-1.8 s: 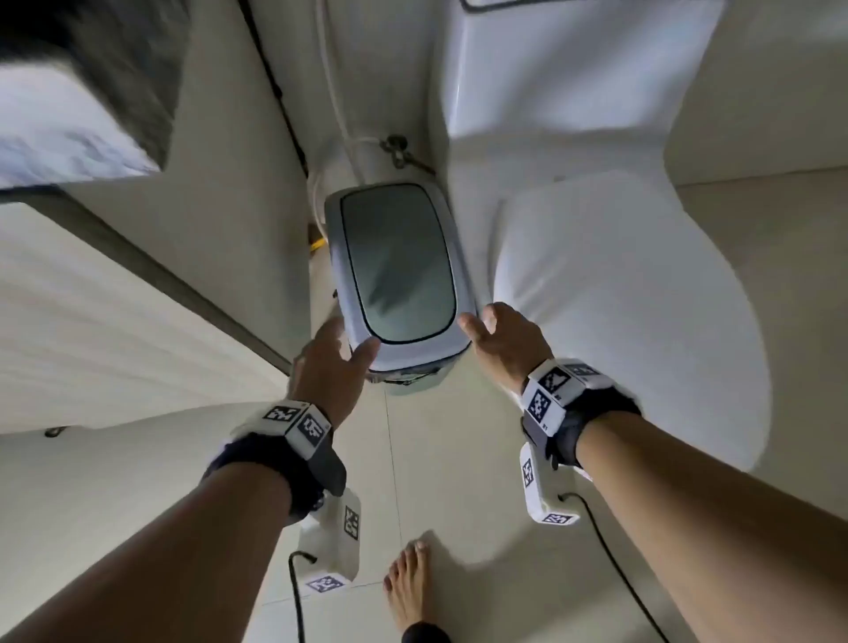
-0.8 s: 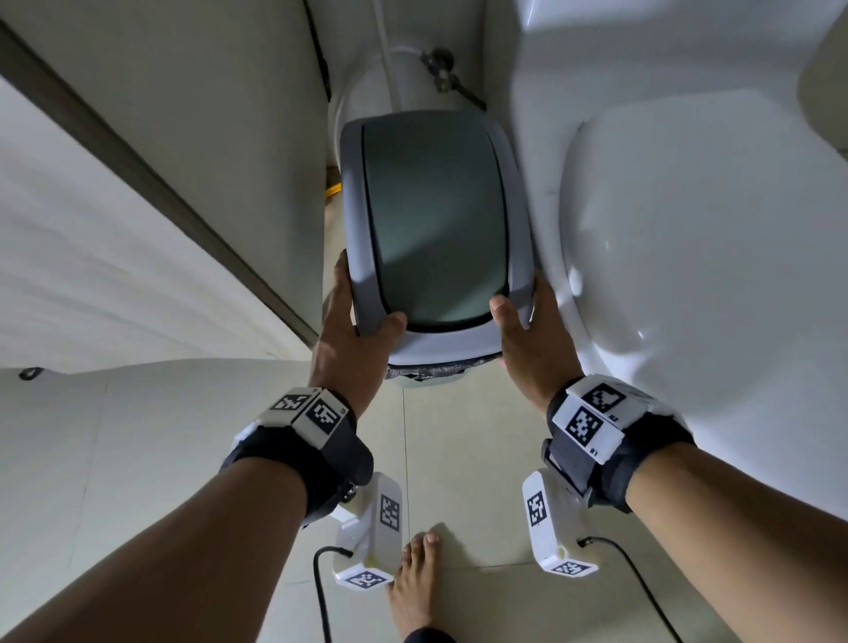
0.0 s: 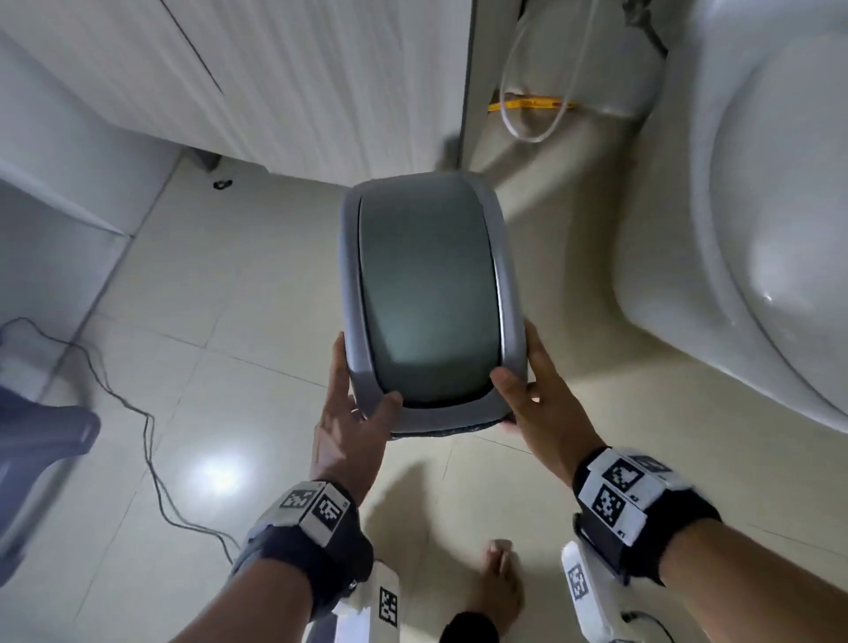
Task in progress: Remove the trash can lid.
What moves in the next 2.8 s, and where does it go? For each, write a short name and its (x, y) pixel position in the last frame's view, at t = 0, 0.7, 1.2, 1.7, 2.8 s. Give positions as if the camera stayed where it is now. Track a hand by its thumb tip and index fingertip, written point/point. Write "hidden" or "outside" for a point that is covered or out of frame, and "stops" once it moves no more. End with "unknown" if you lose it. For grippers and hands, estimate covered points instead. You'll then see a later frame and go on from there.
gray and green swing lid: (431, 300) (281, 239) (301, 196) (295, 194) (281, 197)
filled black garbage bag: (472, 350) (353, 314) (280, 293) (289, 291) (267, 295)
left hand: (398, 394)/(348, 326) (193, 201)/(160, 196) (190, 211)/(200, 221) (189, 191)/(213, 214) (165, 173)/(190, 168)
right hand: (490, 366)/(520, 311) (373, 222)/(393, 241) (395, 206)/(398, 202) (393, 212)/(399, 242) (376, 241)/(385, 254)

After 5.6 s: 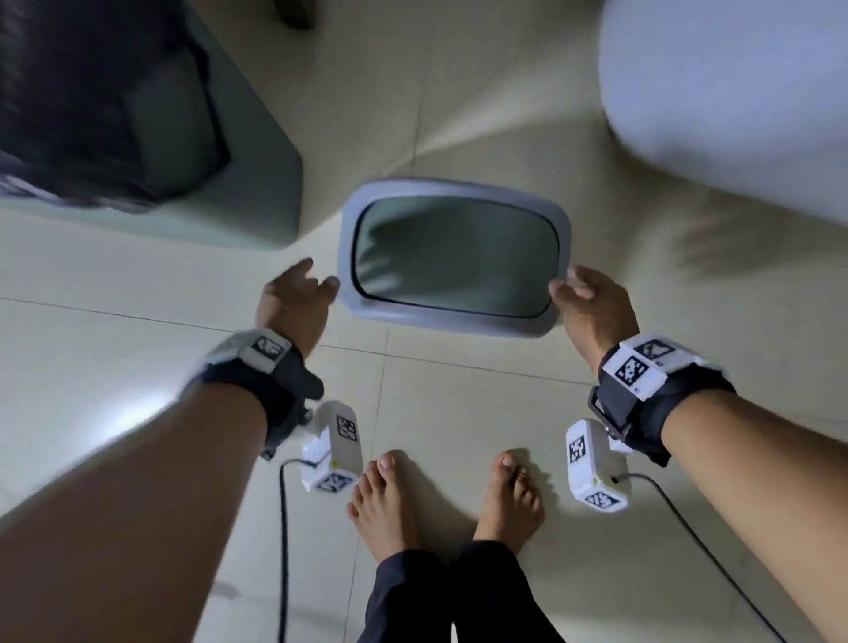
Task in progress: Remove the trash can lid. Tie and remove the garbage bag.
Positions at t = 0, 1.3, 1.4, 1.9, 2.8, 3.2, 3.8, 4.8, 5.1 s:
gray and green swing lid: (454, 257) outside stops
filled black garbage bag: (93, 106) (40, 52) (32, 54) outside outside outside outside outside outside
left hand: (342, 270)/(312, 261) outside outside outside unknown
right hand: (549, 278)/(560, 270) (197, 155)/(141, 132) (173, 147)/(127, 122) outside unknown

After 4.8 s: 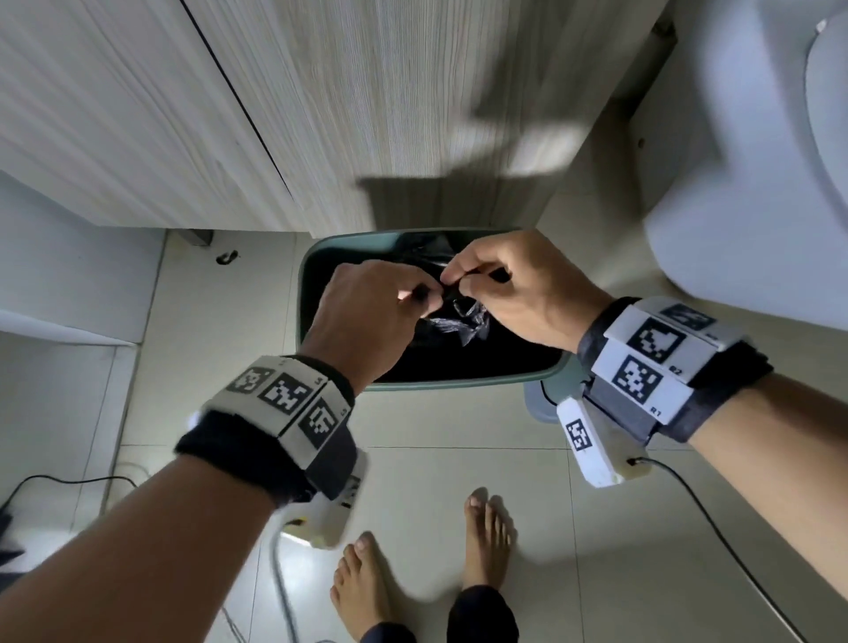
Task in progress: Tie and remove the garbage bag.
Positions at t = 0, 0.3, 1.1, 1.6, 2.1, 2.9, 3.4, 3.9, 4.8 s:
filled black garbage bag: (450, 318) (434, 318) (430, 313) (427, 306) (427, 306) (413, 309) hidden hidden hidden
left hand: (433, 284)/(444, 287) (424, 259)/(411, 294) (326, 305)/(323, 314) (295, 332)/(281, 328) (382, 550)/(369, 531) unknown
right hand: (458, 284)/(441, 286) (440, 297)/(440, 260) (546, 299)/(533, 306) (532, 313)/(534, 287) (404, 340)/(415, 293) (403, 242)/(418, 236) unknown

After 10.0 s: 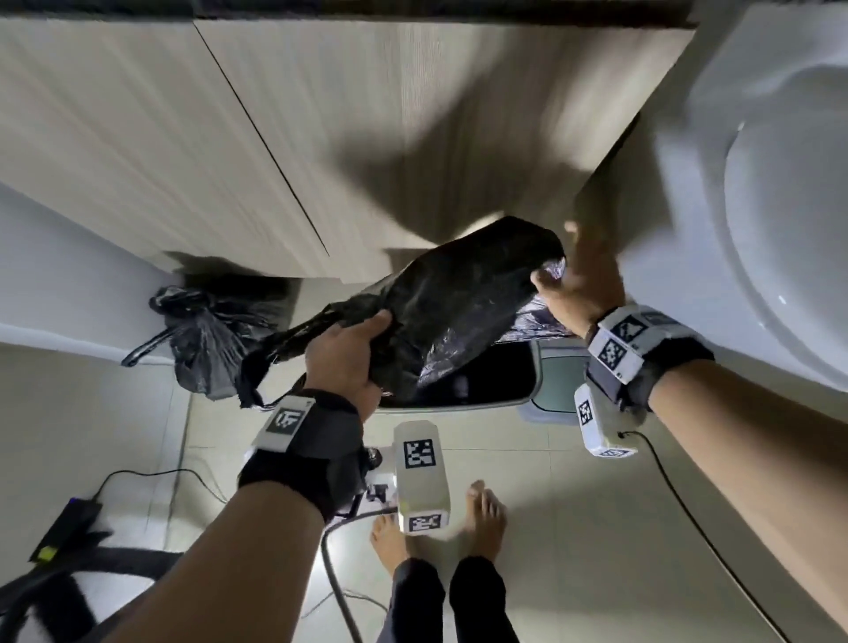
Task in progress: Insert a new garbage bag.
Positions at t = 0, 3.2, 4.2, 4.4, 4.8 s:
empty black garbage bag: (444, 305) (423, 370) (423, 343) stops
left hand: (395, 317)/(391, 315) (365, 382)/(362, 382) (322, 324)/(343, 312) (318, 341)/(342, 341) (362, 330)/(348, 300)
right hand: (540, 273)/(558, 244) (476, 373)/(496, 375) (503, 337)/(499, 322) (498, 329)/(508, 319) (510, 334)/(493, 322)

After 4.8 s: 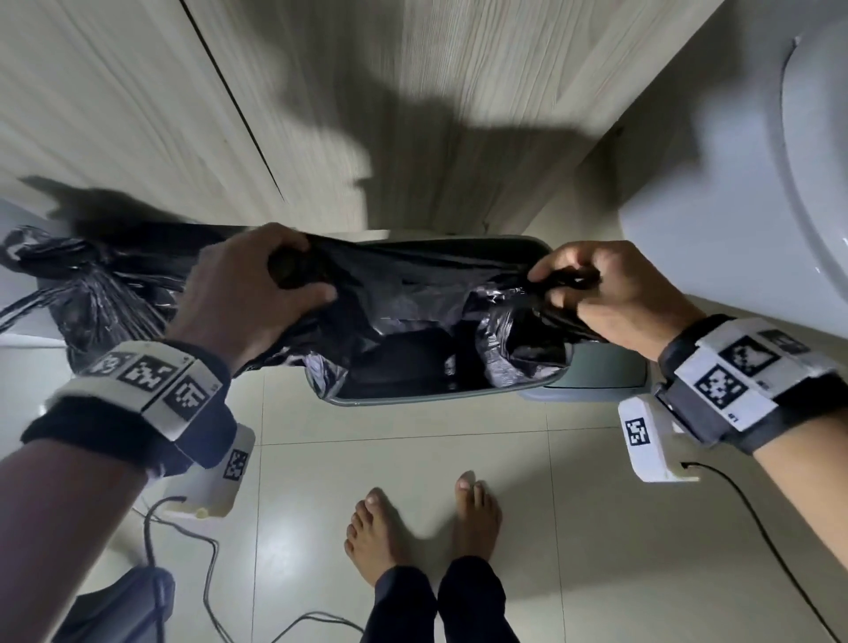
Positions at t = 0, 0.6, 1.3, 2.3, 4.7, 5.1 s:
empty black garbage bag: (417, 305) (421, 284) (441, 275) (444, 324) (444, 338) (439, 334)
left hand: (334, 288)/(310, 242) (330, 328)/(331, 223) (317, 248)/(317, 271) (339, 425)/(334, 419) (325, 230)/(318, 248) (354, 365)/(363, 321)
right hand: (553, 290)/(529, 274) (563, 267)/(567, 254) (559, 262)/(541, 272) (569, 390)/(572, 392) (534, 239)/(534, 254) (516, 352)/(494, 289)

